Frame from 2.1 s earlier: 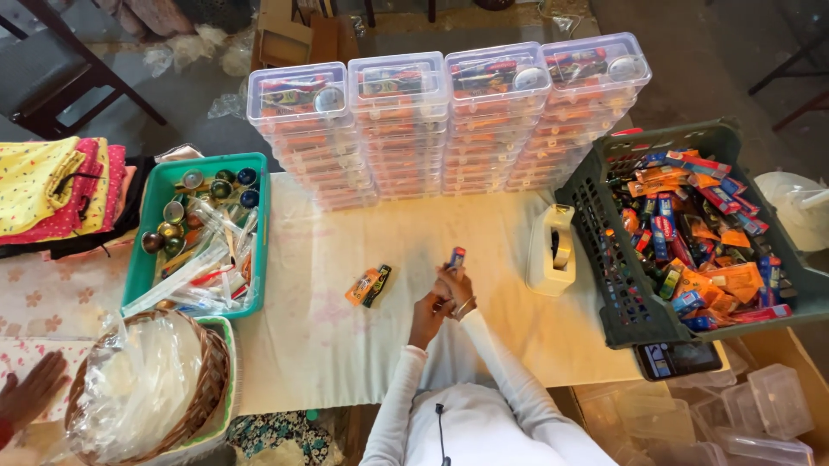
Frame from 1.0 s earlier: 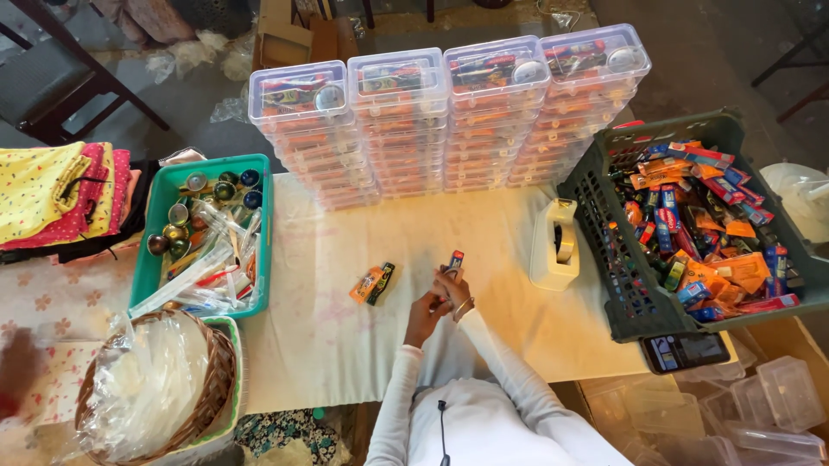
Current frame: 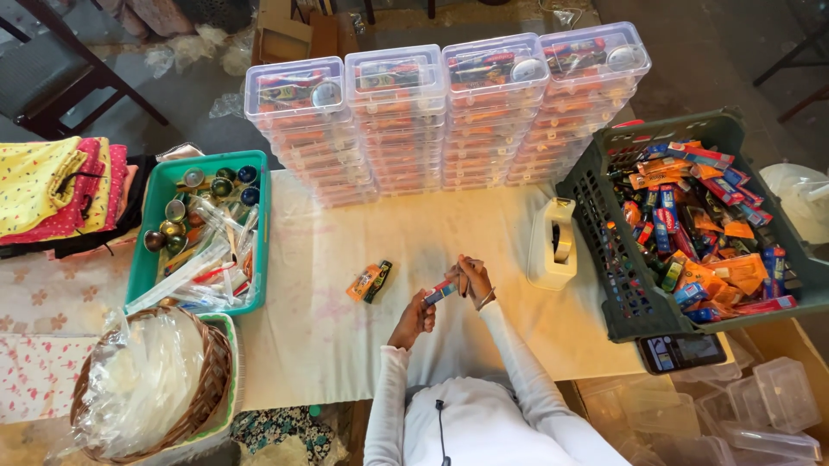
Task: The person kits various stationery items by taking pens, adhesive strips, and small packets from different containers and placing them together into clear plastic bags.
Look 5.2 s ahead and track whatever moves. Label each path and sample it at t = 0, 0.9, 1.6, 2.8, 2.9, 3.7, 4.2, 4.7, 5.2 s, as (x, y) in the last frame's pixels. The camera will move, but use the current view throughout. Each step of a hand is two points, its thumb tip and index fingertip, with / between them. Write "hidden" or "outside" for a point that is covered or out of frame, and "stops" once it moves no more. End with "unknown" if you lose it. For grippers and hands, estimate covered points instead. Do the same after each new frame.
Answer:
small brown cloth: (459, 276) (453, 278) (445, 290) (443, 296) (447, 294) (453, 280) (466, 274) (449, 283) (456, 284)
left hand: (423, 288)/(430, 312) (444, 304)/(437, 303) (416, 281)/(411, 269) (425, 288)/(425, 277) (422, 287)/(422, 277) (413, 286)/(412, 277) (441, 305)/(444, 303) (443, 303)/(432, 293) (448, 307)/(436, 298)
right hand: (465, 254)/(461, 272) (451, 260)/(454, 267) (432, 298)/(435, 287) (432, 306)/(437, 296) (432, 310)/(437, 302) (435, 296)/(442, 287) (455, 263)/(461, 267) (460, 262)/(453, 269) (460, 267)/(459, 275)

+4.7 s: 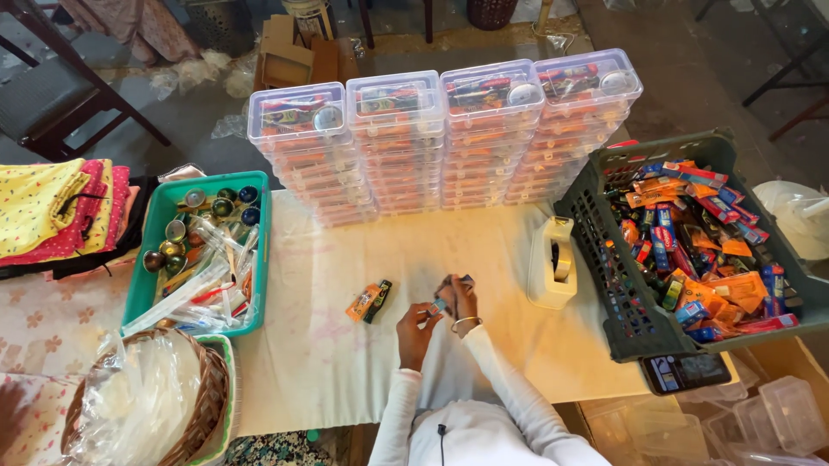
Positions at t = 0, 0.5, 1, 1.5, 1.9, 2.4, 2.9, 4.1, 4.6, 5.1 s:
small blue and red box: (443, 306) (449, 305) (449, 306) (456, 298) (441, 310) (434, 317) (431, 318) (452, 323) (399, 297) (385, 300)
small brown cloth: (446, 295) (453, 296) (469, 287) (450, 296) (456, 291) (447, 302) (446, 318) (467, 301) (474, 294) (499, 266)
left hand: (439, 315)/(429, 305) (444, 318)/(433, 310) (423, 311)/(430, 310) (450, 322)/(447, 316) (433, 321)/(437, 328) (434, 320)/(437, 323) (416, 304)/(422, 310) (446, 325)/(445, 346) (401, 317)/(392, 322) (385, 327)/(364, 320)
right hand: (457, 274)/(449, 281) (456, 279)/(456, 287) (476, 266)/(474, 287) (453, 281)/(455, 285) (461, 275)/(455, 281) (446, 284)/(446, 288) (434, 317)/(441, 327) (465, 278)/(465, 297) (459, 303)/(477, 292) (487, 277)/(508, 258)

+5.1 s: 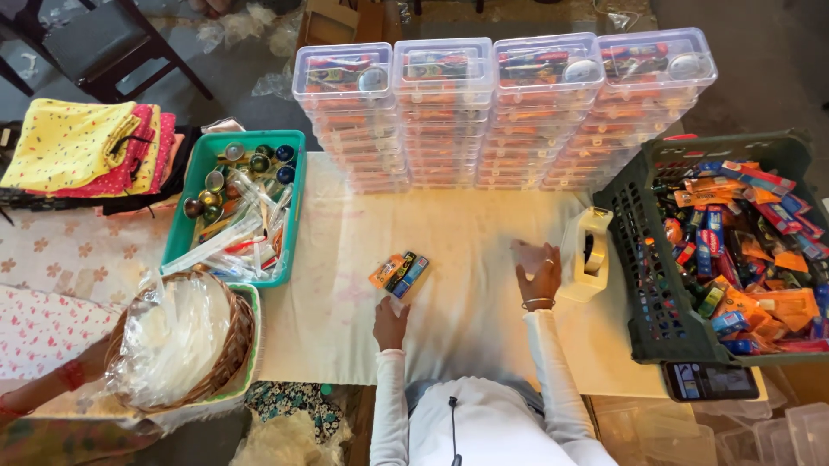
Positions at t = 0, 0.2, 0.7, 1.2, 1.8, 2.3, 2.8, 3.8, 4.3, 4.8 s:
clear plastic bag: hidden hidden hidden hidden hidden (134, 364) (440, 294) (448, 292) (447, 290) (450, 283)
left hand: (408, 304)/(387, 295) (406, 305)/(387, 297) (297, 334)/(292, 330) (132, 346)/(75, 369) (141, 357)/(139, 356) (155, 355)/(157, 352) (411, 286)/(423, 271) (429, 294)/(428, 287) (438, 301)/(441, 295) (432, 299)/(420, 285)
right hand: (516, 265)/(541, 248) (506, 270)/(523, 260) (493, 287)/(492, 285) (485, 290)/(484, 287) (487, 292)/(486, 292) (488, 289)/(487, 287) (474, 273)/(447, 287) (459, 291)/(474, 264) (460, 299)/(451, 279) (478, 280)/(477, 274)

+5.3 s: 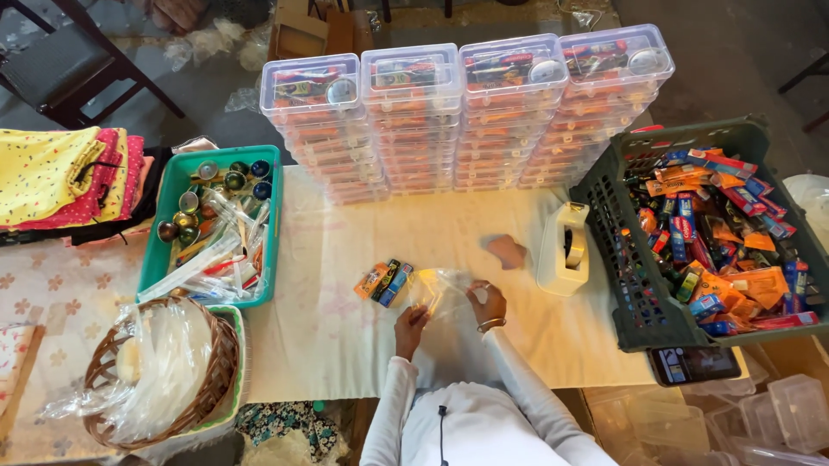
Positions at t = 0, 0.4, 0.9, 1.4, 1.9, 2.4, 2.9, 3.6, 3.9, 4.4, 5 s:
small blue and red box: (395, 285) (395, 285) (395, 285) (395, 285) (395, 285) (391, 285) (446, 267) (467, 270) (468, 272) (442, 300) (439, 298)
small black and green box: (385, 280) (385, 280) (385, 280) (385, 280) (385, 280) (379, 278) (432, 274) (445, 268) stops
orange packet: (370, 280) (370, 280) (370, 280) (370, 280) (370, 280) (365, 279) (421, 282) (434, 277) stops
clear plastic bag: (443, 293) (441, 296) (432, 301) (427, 300) (412, 301) (353, 322) (361, 326) (406, 289) stops
left hand: (427, 312)/(425, 308) (416, 305)/(417, 299) (402, 302)/(410, 305) (405, 300)/(410, 291) (393, 302)/(411, 281) (337, 307)/(351, 285) (346, 305)/(361, 283) (384, 294)/(399, 278) (380, 294)/(394, 278) (379, 293)/(393, 279) (382, 293)/(396, 285)
right hand: (467, 288)/(474, 285) (470, 284)/(463, 282) (464, 296)/(441, 283) (454, 291)/(431, 283) (422, 324)/(413, 310) (387, 293)/(375, 275) (439, 296)/(427, 295) (467, 287)/(469, 277) (473, 283)/(477, 274) (461, 297)/(453, 293) (451, 301)/(447, 293)

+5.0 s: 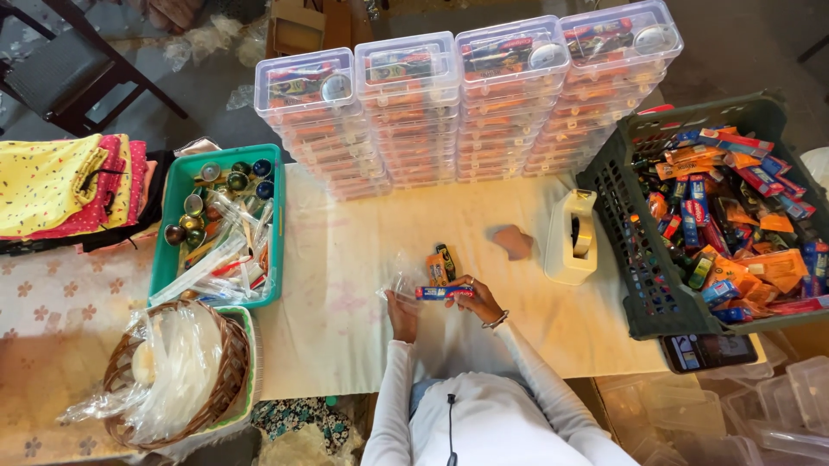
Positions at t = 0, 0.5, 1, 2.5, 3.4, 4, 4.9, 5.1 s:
small blue and red box: (442, 293) (447, 285) (454, 276) (459, 277) (464, 278) (448, 285) (438, 287) (438, 282)
clear plastic bag: (403, 283) (403, 280) (406, 271) (408, 275) (398, 281) (402, 280) (417, 281) (422, 284)
left hand: (385, 289)/(399, 280) (380, 291)/(389, 274) (387, 289)/(393, 274) (423, 300)/(419, 289) (409, 290)/(407, 293) (407, 290)/(406, 290) (428, 294)/(424, 292) (429, 295)/(426, 293)
right hand: (453, 295)/(449, 287) (458, 287)/(462, 277) (460, 284)/(467, 273) (468, 284)/(477, 276) (482, 284)/(492, 283) (464, 293)/(472, 287) (448, 296)/(459, 283) (450, 292)/(461, 283)

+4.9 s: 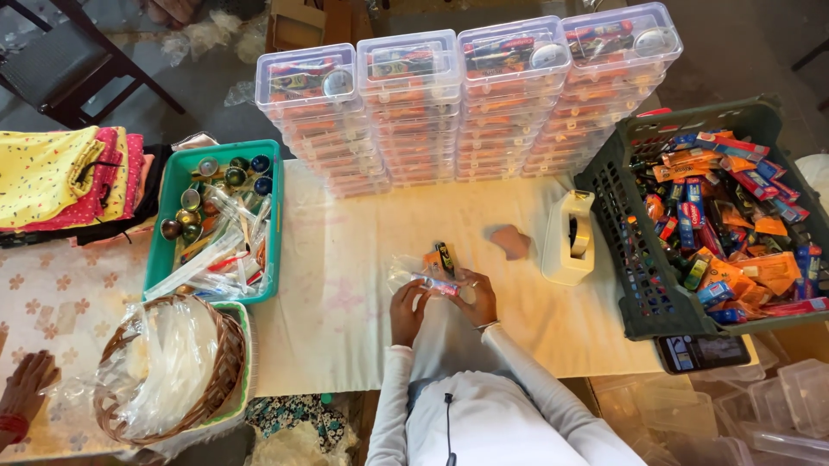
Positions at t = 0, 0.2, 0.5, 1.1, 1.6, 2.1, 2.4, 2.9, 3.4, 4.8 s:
small blue and red box: (438, 285) (438, 279) (435, 291) (435, 289) (434, 289) (433, 293) (434, 294) (401, 283) (404, 287) (408, 288)
small black and green box: (446, 260) (446, 260) (446, 260) (446, 260) (446, 260) (446, 260) (446, 260) (446, 260) (452, 267) (450, 282)
clear plastic bag: (417, 278) (422, 282) (423, 290) (433, 302) (435, 305) (440, 312) (442, 314) (418, 295) (419, 293) (426, 290)
left hand: (428, 292)/(423, 290) (429, 292)/(425, 291) (395, 285)/(375, 275) (423, 303)/(419, 288) (417, 295)/(424, 295) (420, 296)/(424, 293) (422, 296)/(424, 295) (392, 294)/(396, 294) (398, 297)/(400, 294) (402, 297)/(401, 293)
right hand: (448, 294)/(458, 282) (450, 290)/(461, 281) (450, 301)/(459, 289) (453, 294)/(465, 279) (458, 296)/(460, 277) (463, 302)/(458, 282) (459, 296)/(460, 280) (463, 280)/(467, 269) (463, 281)/(470, 273) (473, 275)/(472, 271)

